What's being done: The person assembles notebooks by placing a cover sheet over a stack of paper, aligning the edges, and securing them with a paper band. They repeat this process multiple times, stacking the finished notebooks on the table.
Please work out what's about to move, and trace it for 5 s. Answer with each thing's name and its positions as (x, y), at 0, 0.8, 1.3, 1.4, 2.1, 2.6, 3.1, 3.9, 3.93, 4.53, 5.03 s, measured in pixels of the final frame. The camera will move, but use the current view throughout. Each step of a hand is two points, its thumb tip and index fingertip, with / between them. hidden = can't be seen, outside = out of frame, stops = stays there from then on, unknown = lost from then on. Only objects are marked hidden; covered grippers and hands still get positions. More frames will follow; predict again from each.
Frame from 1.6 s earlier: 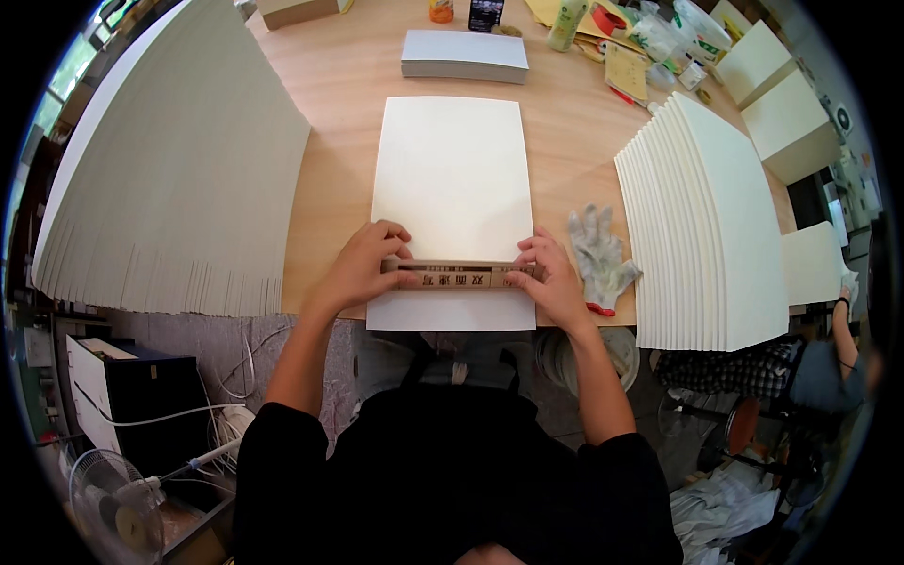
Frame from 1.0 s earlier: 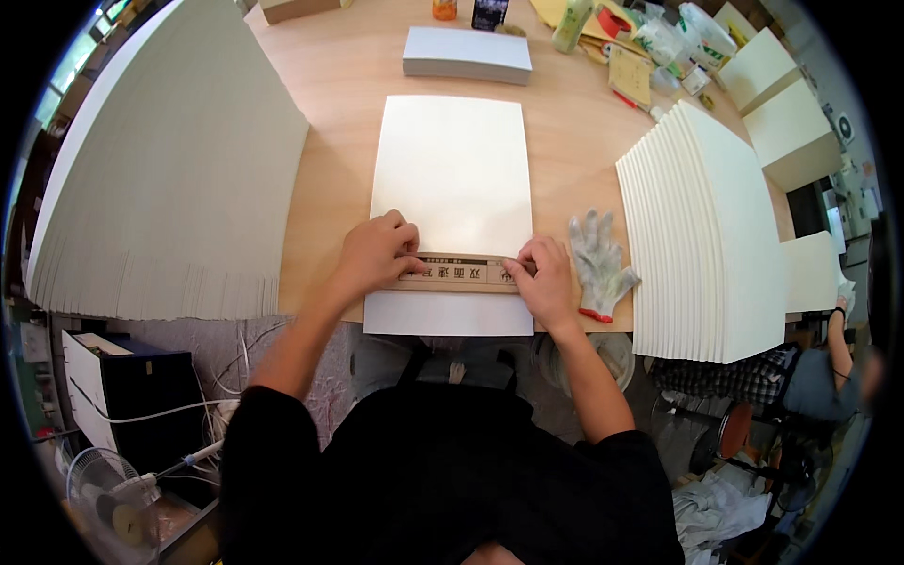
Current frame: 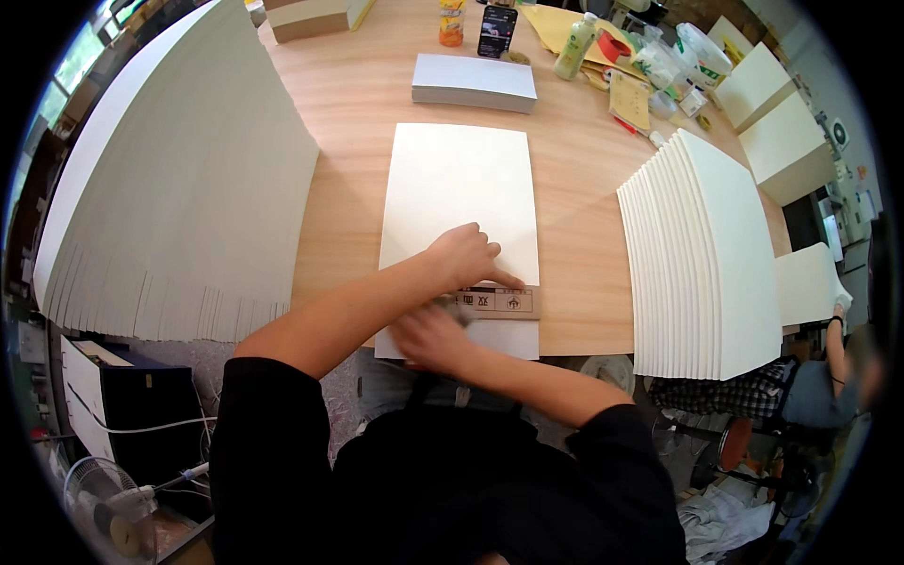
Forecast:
white paper pad: (460, 202) (460, 202) (462, 209) (465, 197) (80, 86) (94, 132) (120, 116) (106, 138) (105, 138) (114, 97) (114, 97)
brown printed paper band: (469, 301) (462, 298) (467, 291) (471, 269) (58, 216) (54, 248) (63, 237) (59, 304) (57, 306) hidden hidden
white work glove with red cuff: (449, 311) (585, 307) (601, 286) stops
brown printed paper band: (497, 339) (497, 339) (497, 339) (497, 339) (497, 339) (497, 339) (497, 339) (497, 339) (497, 339) (497, 339) (459, 318)
left hand: (465, 282)/(515, 287) (475, 281)/(513, 286) (441, 303)/(451, 289) (445, 276)/(451, 266) unknown
right hand: (406, 345)/(394, 321) (565, 332)/(565, 327) (592, 266)/(591, 259) (580, 249)/(575, 253) (155, 9)/(151, 24) (90, 128)/(137, 104) (317, 99)/(311, 108) outside/(218, 6) outside/(217, 7) (504, 217)/(509, 218) (510, 313)/(522, 282)

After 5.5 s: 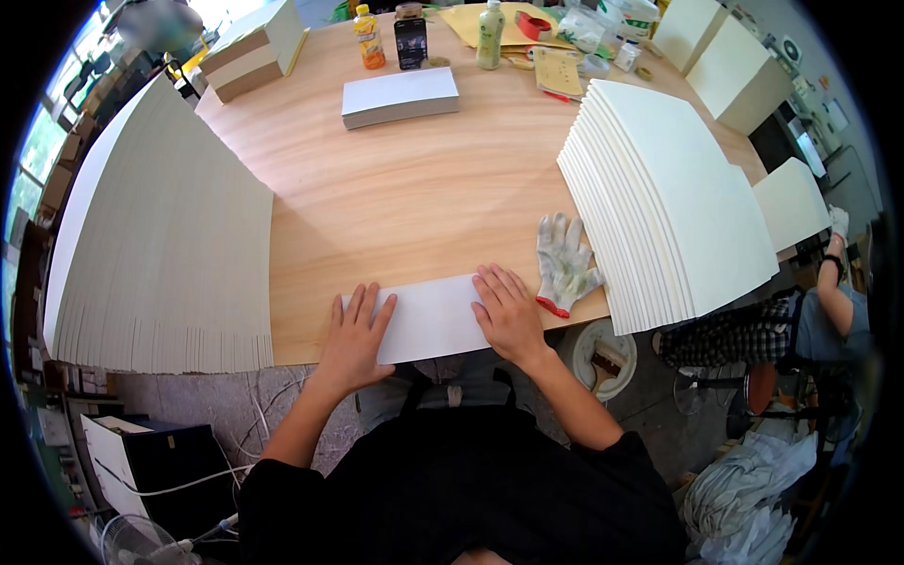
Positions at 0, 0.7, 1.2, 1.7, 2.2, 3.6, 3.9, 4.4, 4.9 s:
white paper pad: (688, 188) (688, 188) (676, 181) (644, 215) (424, 219) (409, 227) (409, 229) (408, 228) (406, 219)
brown printed paper band: (428, 318) (413, 333) stops
left hand: (389, 366)/(391, 297) (682, 288)/(716, 266) (700, 267)/(728, 246) (576, 171)/(589, 148) (348, 240)/(364, 246) (356, 346)/(344, 321) (354, 346)/(344, 323) (354, 347)/(344, 323) (393, 347)/(372, 301)
right hand: (476, 306)/(479, 277) (608, 332)/(617, 321) (633, 329)/(683, 294) (716, 343)/(672, 308) (520, 256)/(504, 233) (499, 276)/(500, 270) (498, 279)/(500, 272) (497, 279)/(499, 271) (548, 259)/(553, 248)

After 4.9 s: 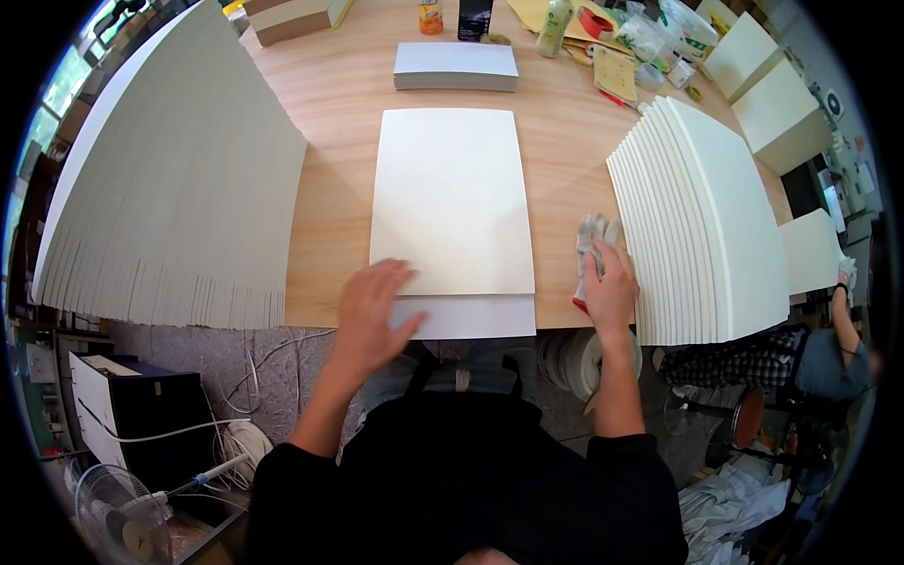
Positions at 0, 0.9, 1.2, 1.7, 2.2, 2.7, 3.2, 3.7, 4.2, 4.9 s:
white work glove with red cuff: (595, 254) (594, 258) (594, 258) (594, 258) (594, 258) (578, 253) (432, 280) (428, 284) (593, 260) (601, 274)
white paper pad: (452, 198) (452, 198) (452, 198) (452, 198) (452, 198) (452, 198) (452, 198) (452, 198) (452, 198) (448, 132)
brown printed paper band: (459, 315) (453, 302) (454, 288) (461, 271) (461, 270) (464, 267) (467, 272) (468, 275) (465, 271) (437, 152)
left hand: (418, 320)/(404, 268) (408, 306)/(413, 274) (410, 289)/(398, 279) (427, 271)/(405, 261) (428, 270)/(433, 244) (438, 266)/(507, 262) (469, 254)/(512, 261) (476, 255)/(514, 269) (442, 286)/(466, 256) (369, 111)/(380, 108)
right hand: (586, 255)/(591, 245) (514, 312)/(515, 288) (509, 293)/(519, 281) (509, 265)/(526, 260) (512, 261)/(527, 260) (575, 261)/(577, 256) (396, 310)/(387, 289) (398, 311)/(392, 296) (590, 273)/(586, 261) (488, 159)/(472, 157)

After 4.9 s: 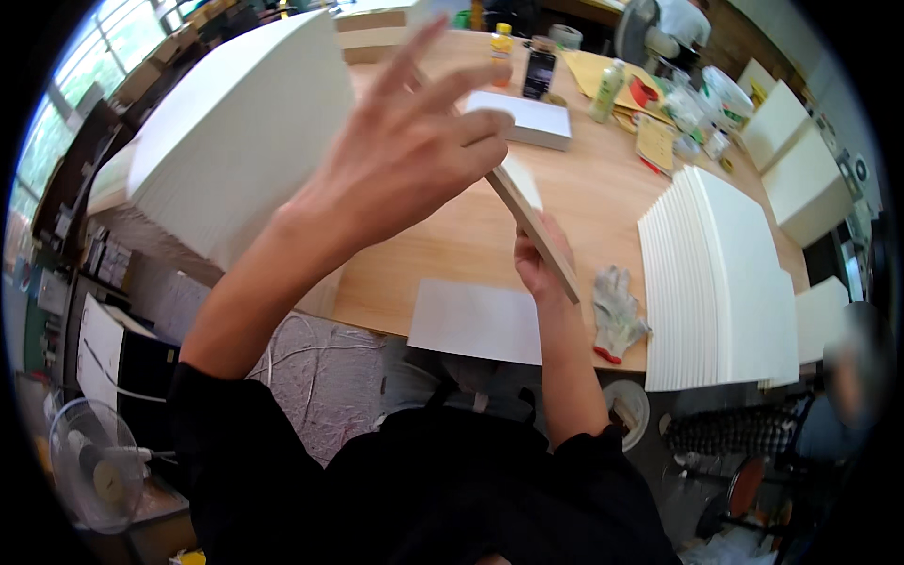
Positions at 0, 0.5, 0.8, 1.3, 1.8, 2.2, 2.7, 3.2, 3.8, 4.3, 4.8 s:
white paper pad: (508, 177) (178, 93) (176, 108) (222, 58) stops
brown printed paper band: (501, 191) (151, 175) (145, 172) (124, 158) hidden hidden hidden hidden hidden hidden hidden
white paper pad: (737, 268) (737, 268) (737, 268) (737, 268) (737, 268) (731, 261) (747, 259) (572, 217) (501, 239) stops
left hand: (462, 147)/(469, 147) (99, 206)/(96, 177) (98, 205)/(110, 180) (62, 281)/(49, 244) (729, 336)/(744, 326) (724, 342)/(735, 338) (731, 253)/(736, 229) (464, 178)/(491, 183) (432, 257)/(434, 261) (410, 305)/(406, 288) (415, 322)/(412, 293)
right hand: (536, 206)/(522, 203) (240, 41)/(252, 49) (221, 60)/(253, 74) (496, 248)/(485, 246) (660, 371)/(681, 360) (653, 379)/(677, 383) (712, 407)/(703, 396) (642, 303)/(640, 269) (567, 285)/(561, 282) (565, 291)/(560, 292) (562, 298)/(564, 294)

